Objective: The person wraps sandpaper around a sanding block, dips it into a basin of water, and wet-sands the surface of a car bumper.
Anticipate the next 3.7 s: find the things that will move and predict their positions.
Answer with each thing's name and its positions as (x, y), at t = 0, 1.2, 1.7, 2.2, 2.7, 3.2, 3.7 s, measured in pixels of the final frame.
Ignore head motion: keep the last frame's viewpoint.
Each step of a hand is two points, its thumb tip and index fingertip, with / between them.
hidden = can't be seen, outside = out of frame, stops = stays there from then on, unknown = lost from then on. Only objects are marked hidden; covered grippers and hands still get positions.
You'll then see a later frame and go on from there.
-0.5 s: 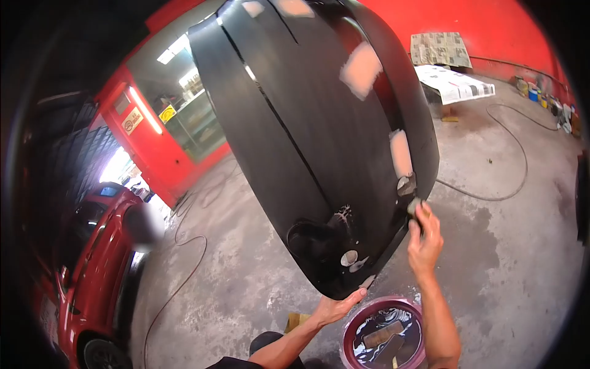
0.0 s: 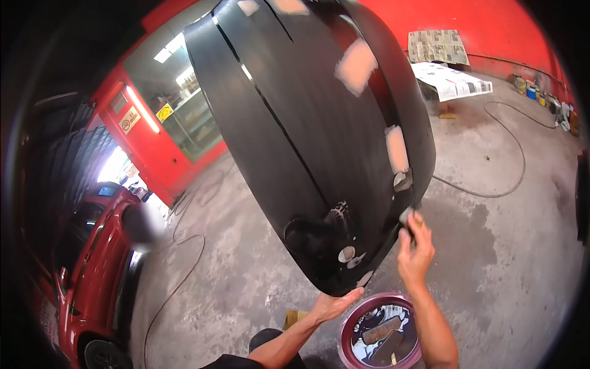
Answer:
black car bumper: (314, 137) (321, 153) (321, 151) (329, 150) (337, 158) (342, 158) (345, 160)
sanding block wrapped in sandpaper: (408, 218) (361, 292) (367, 284) (385, 241) (353, 274) (353, 269) (356, 269)
left hand: (363, 292)/(360, 282) (353, 306)/(359, 280) (351, 303)/(353, 290) (307, 286)/(330, 275) (336, 290)/(342, 289) (344, 300)/(347, 292) (336, 291)/(346, 289)
right hand: (406, 227)/(411, 210) (367, 301)/(366, 290) (373, 302)/(361, 269) (379, 262)/(389, 242) (358, 275)/(362, 266) (361, 270)/(362, 260) (358, 275)/(362, 266)

